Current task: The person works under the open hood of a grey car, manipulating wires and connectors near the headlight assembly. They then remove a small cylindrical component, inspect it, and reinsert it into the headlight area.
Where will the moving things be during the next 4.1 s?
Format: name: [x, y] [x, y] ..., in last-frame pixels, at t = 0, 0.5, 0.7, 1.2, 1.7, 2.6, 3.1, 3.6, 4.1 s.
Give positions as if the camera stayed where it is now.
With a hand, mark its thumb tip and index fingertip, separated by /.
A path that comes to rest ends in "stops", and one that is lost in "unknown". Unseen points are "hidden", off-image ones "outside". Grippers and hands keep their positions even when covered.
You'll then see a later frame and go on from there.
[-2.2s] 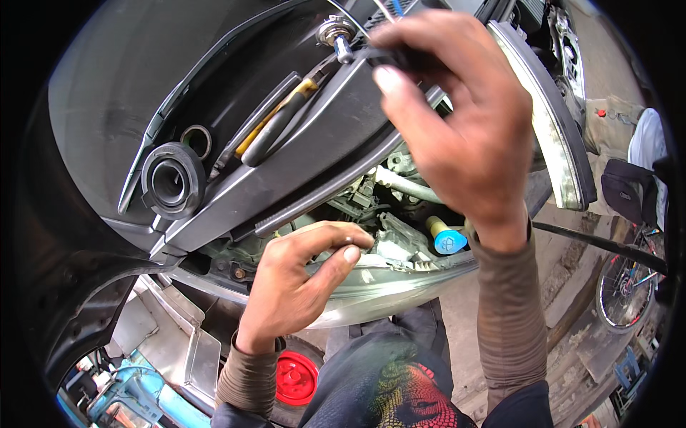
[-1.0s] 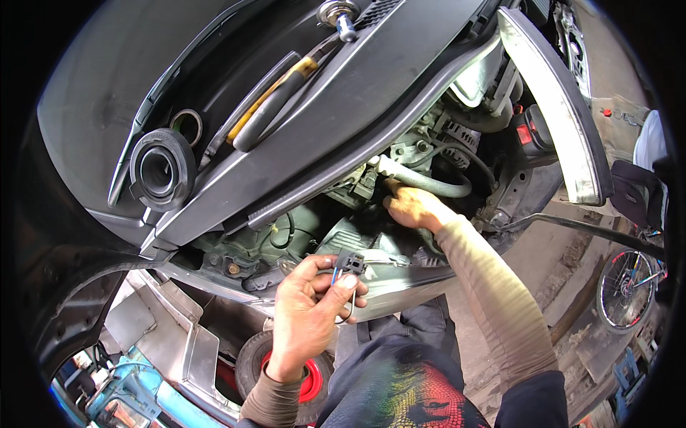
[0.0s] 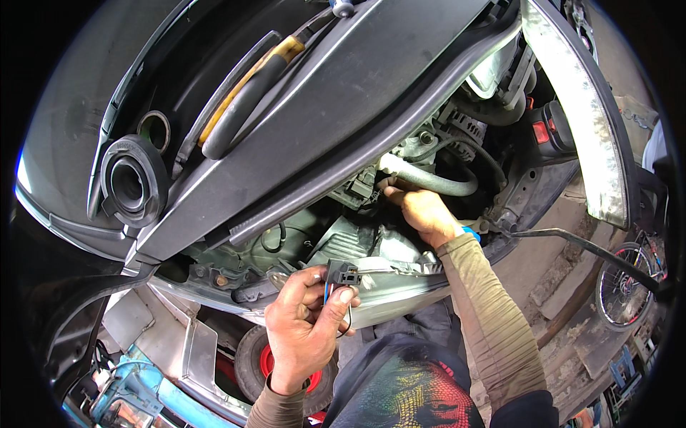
black headlight connector with wires: [342, 274] [340, 272] [354, 279] [348, 268] [341, 258] [312, 250] [336, 237] [359, 225] [362, 204]
left hand: [346, 290]/[331, 271] [342, 286]/[331, 263] [350, 293]/[338, 271] [347, 288]/[334, 265] [325, 279]/[334, 255] [303, 271]/[318, 261] [342, 336]/[350, 302] [342, 233]/[337, 227] [352, 209]/[351, 205]
right hand: [384, 189]/[377, 187] [378, 198]/[379, 188] [382, 190]/[386, 185] [385, 182]/[391, 183] [385, 182]/[388, 182] [368, 335]/[370, 311] [401, 310]/[396, 302] [385, 209]/[388, 187] [384, 195]/[391, 181]

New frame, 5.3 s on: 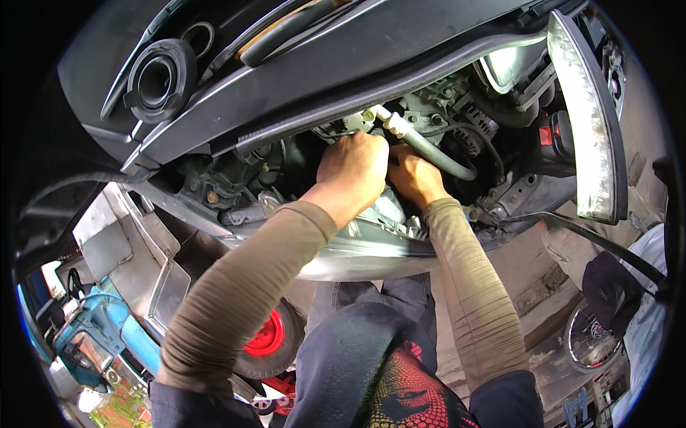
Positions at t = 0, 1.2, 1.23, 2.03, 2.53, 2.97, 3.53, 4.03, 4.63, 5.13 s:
left hand: [365, 161]/[365, 158] [350, 163]/[354, 161] [356, 160]/[360, 158] [365, 161]/[359, 163] [359, 145]/[361, 149] [364, 141]/[364, 152] [356, 137]/[363, 149] [365, 152]/[366, 152] [361, 175]/[355, 175] [356, 177]/[352, 175]
right hand: [383, 166]/[387, 155] [385, 167]/[388, 161] [384, 166]/[387, 159] [382, 158]/[379, 157] [378, 163]/[376, 160] [378, 157]/[380, 157] [377, 158]/[377, 163] [372, 153]/[372, 153] [381, 161]/[376, 159] [377, 160]/[380, 149]

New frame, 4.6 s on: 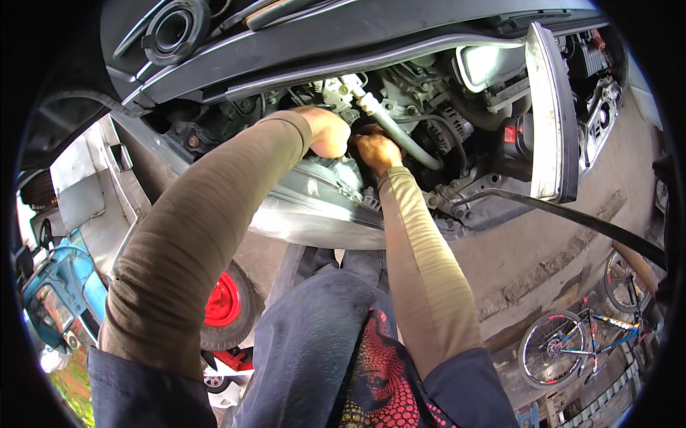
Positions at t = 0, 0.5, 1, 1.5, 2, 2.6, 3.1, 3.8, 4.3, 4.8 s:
left hand: [332, 148]/[327, 149] [326, 150]/[324, 148] [318, 127]/[322, 124] [325, 134]/[323, 127] [329, 130]/[328, 127] [319, 132]/[309, 134] [315, 142]/[312, 144] [338, 143]/[334, 144] [334, 143]/[333, 143] [335, 138]/[336, 136]
right hand: [355, 143]/[350, 141] [351, 141]/[355, 131] [348, 142]/[352, 131] [348, 146]/[350, 138] [349, 142]/[352, 142] [353, 143]/[353, 135] [358, 144]/[360, 134] [365, 144]/[364, 147] [358, 140]/[360, 138] [354, 130]/[361, 130]

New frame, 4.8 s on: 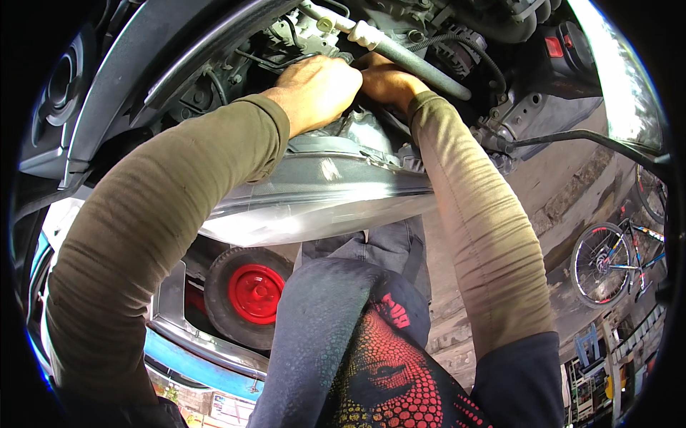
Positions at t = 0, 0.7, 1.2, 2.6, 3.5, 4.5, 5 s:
left hand: [331, 93]/[332, 91] [329, 92]/[328, 89] [331, 93]/[326, 90] [335, 94]/[329, 92] [331, 93]/[330, 90] [337, 94]/[329, 90] [318, 95]/[310, 90]
right hand: [349, 78]/[357, 76] [359, 81]/[358, 73] [368, 89]/[344, 77] [345, 68]/[345, 71] [363, 82]/[357, 77] [356, 88]/[362, 88] [363, 78]/[357, 84]

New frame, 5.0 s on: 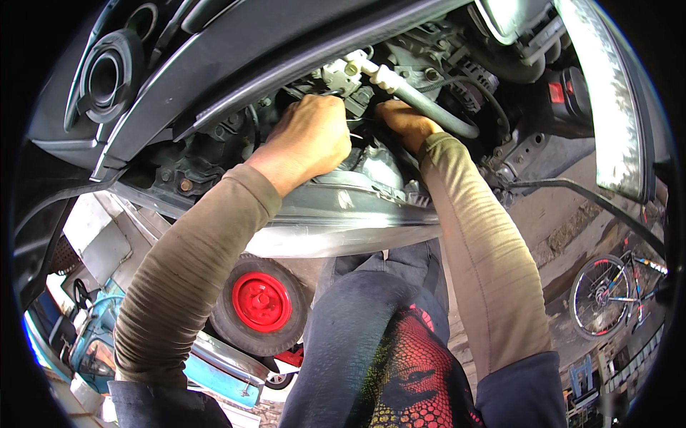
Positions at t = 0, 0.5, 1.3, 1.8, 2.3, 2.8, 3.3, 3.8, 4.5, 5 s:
black headlight connector with wires: [354, 136] [337, 129] [331, 136] hidden hidden hidden hidden hidden hidden hidden
left hand: [339, 127]/[332, 120] [321, 137]/[310, 135] [309, 137]/[298, 137] [302, 120]/[303, 116] [334, 122]/[331, 132] [346, 137]/[335, 140] [352, 137]/[339, 138] [347, 141]/[337, 138] [348, 141]/[338, 136] [352, 140]/[337, 134]
right hand: [381, 109]/[375, 114] [387, 114]/[393, 112] [392, 124]/[394, 115] [386, 127]/[391, 125] [383, 110]/[382, 118] [379, 116]/[374, 124] [379, 120]/[375, 125] [376, 135]/[391, 125] [379, 134]/[376, 130] [384, 127]/[382, 117]

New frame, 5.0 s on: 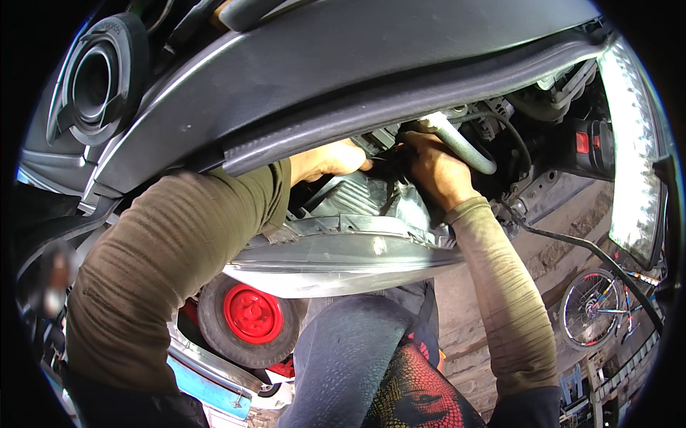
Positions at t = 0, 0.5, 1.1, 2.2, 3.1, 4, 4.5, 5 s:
right hand: [404, 153]/[401, 142] [426, 137]/[428, 137] [409, 148]/[407, 144] [390, 158]/[379, 154] [393, 161]/[404, 142] [405, 147]/[407, 131] [408, 148]/[410, 141] [414, 161]/[400, 150]

